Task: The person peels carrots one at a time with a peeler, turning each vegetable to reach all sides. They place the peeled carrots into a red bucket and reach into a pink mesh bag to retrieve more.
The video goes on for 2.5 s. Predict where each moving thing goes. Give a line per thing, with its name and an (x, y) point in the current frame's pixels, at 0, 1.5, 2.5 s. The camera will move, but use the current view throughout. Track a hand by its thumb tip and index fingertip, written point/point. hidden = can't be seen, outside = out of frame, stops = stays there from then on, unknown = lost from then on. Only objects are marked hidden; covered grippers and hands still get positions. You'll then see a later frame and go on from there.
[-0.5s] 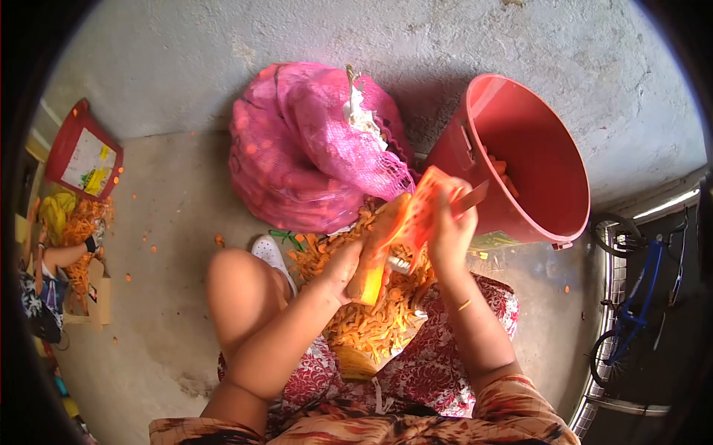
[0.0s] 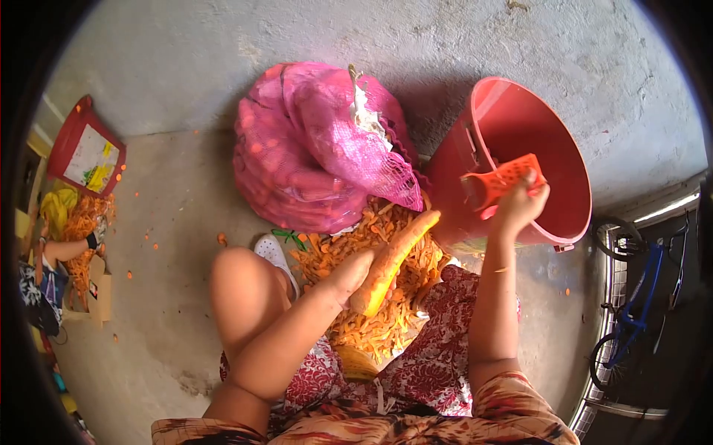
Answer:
large carrot: (392, 261) (382, 219) (377, 233)
orange plastic grater-peeler: (504, 181) (391, 233) (397, 231)
small knife: (528, 189) (429, 207) (440, 213)
left hand: (381, 242)/(398, 261) (371, 218)/(393, 216) (378, 225)/(396, 225)
right hand: (531, 172)/(527, 177) (409, 201)/(409, 205) (415, 201)/(416, 198)

